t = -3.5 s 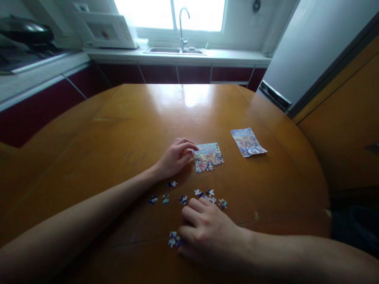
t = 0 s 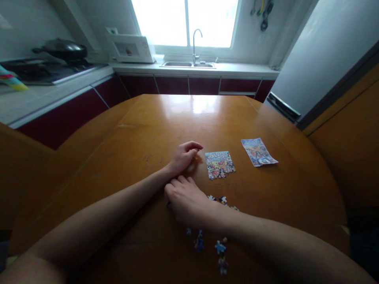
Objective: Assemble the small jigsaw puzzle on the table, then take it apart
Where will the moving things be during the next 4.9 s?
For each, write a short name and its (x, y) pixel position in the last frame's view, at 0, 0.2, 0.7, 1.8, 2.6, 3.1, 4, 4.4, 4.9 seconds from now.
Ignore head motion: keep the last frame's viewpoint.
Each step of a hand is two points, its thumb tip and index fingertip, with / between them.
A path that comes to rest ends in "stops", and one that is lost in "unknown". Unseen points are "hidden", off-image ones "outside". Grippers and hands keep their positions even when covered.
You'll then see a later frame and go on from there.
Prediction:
dark blue puzzle piece: (169, 204) (188, 194) (230, 170) (232, 170) (226, 173) (233, 167) (225, 173) stops
left hand: (197, 150)/(202, 149) (197, 151)/(202, 150) (206, 165)/(214, 167) (211, 179)/(222, 176) stops
right hand: (172, 202)/(168, 199) (189, 196)/(183, 199) (232, 171)/(227, 170) (234, 169)/(231, 171) (229, 172)/(226, 174) (235, 166)/(231, 168) (226, 175)/(224, 173) stops

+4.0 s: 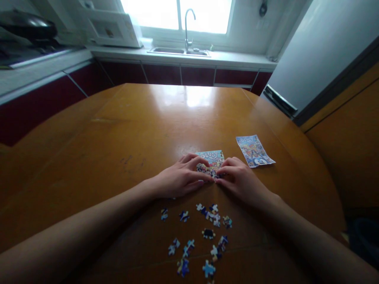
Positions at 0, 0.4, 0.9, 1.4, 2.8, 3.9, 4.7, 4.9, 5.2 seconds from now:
dark blue puzzle piece: (217, 177) (219, 177) (219, 179) (221, 179) hidden (186, 204) stops
blue puzzle piece with white tabs: (173, 197) (173, 197) (173, 197) (173, 197) hidden (220, 176) (226, 167) (229, 168) (226, 173)
left hand: (203, 184)/(214, 182) (203, 184)/(214, 182) (202, 183)/(213, 182) (202, 180)/(215, 178) (191, 153)/(196, 153) (203, 185)/(216, 182) stops
right hand: (218, 179)/(216, 178) (222, 180)/(219, 180) (220, 181)/(218, 179) (222, 182)/(221, 180) (174, 203)/(168, 199) (223, 175)/(221, 176) (227, 167)/(224, 168) (227, 168)/(230, 168) (225, 173)/(227, 174)

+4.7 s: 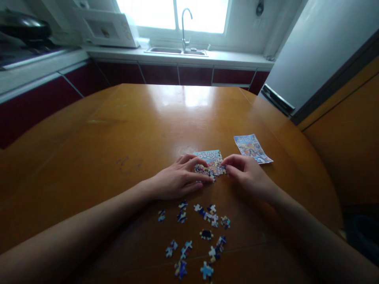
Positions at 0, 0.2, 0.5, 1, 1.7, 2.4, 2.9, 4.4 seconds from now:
blue puzzle piece with white tabs: (223, 166) (226, 168) (224, 173) (223, 169) (220, 173) (217, 174) (216, 175) (220, 176)
right hand: (224, 167)/(221, 168) (225, 168)/(227, 167) (223, 173)/(224, 174) (223, 169)/(222, 171) (223, 175)/(215, 168) (221, 175)/(214, 173) (219, 175)/(216, 177) (228, 177)/(226, 179)

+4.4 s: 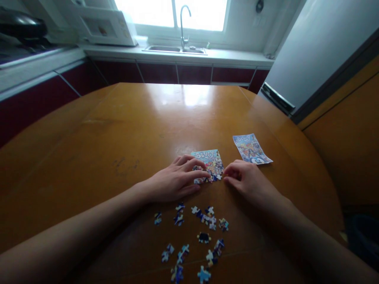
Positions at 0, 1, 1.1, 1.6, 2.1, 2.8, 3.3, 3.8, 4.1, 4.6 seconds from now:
blue puzzle piece with white tabs: (218, 177) (217, 178) (217, 178) (216, 178) (216, 178) (217, 176) (215, 194) (217, 195) stops
white and navy puzzle piece: (195, 211) (195, 211) (195, 211) (195, 211) (195, 211) (195, 211) (195, 211) (195, 211) (196, 211) (224, 173)
right hand: (226, 178)/(225, 180) (223, 178)/(223, 180) (223, 177)/(223, 180) (223, 177)/(223, 180) (220, 177)/(219, 181) (220, 175)/(217, 179) (219, 192)/(219, 196) (206, 203)/(205, 208) (197, 214)/(195, 212) (225, 170)/(221, 170)

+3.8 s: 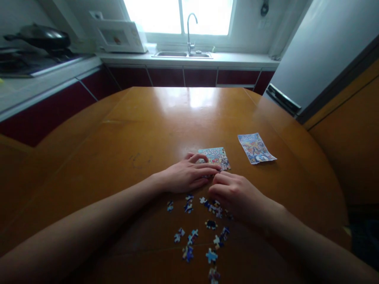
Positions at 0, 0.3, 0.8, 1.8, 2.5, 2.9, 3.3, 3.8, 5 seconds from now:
white and navy puzzle piece: (204, 200) (203, 201) (229, 167) (219, 171) (220, 180) (222, 180) (232, 197) stops
right hand: (213, 194)/(212, 198) (204, 203)/(202, 202) (230, 164)/(227, 164) (222, 170)/(224, 175) (222, 179)/(222, 182) (224, 178)/(223, 181) (236, 196)/(236, 198) (234, 196)/(235, 197) (231, 176)/(219, 172)

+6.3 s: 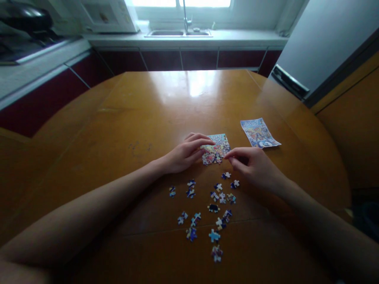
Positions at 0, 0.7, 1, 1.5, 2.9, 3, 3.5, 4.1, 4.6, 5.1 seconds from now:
blue and tan puzzle piece: (172, 192) (172, 192) (172, 192) (172, 192) (231, 147) (230, 148) (228, 148) (226, 154) (223, 157) (222, 159)
left hand: (205, 150)/(216, 146) (200, 144)/(206, 142) (201, 145)/(207, 144) (201, 144)/(207, 143) (204, 153)/(213, 155) (206, 157)/(216, 158) (206, 163)/(217, 161) stops
right hand: (230, 161)/(224, 162) (201, 189)/(194, 191) (201, 190)/(194, 189) (202, 185)/(195, 183) (232, 147)/(231, 147) (232, 148)/(231, 149) (229, 153)/(225, 148) (226, 155)/(225, 156) (223, 155)/(222, 158) (224, 156)/(224, 160)

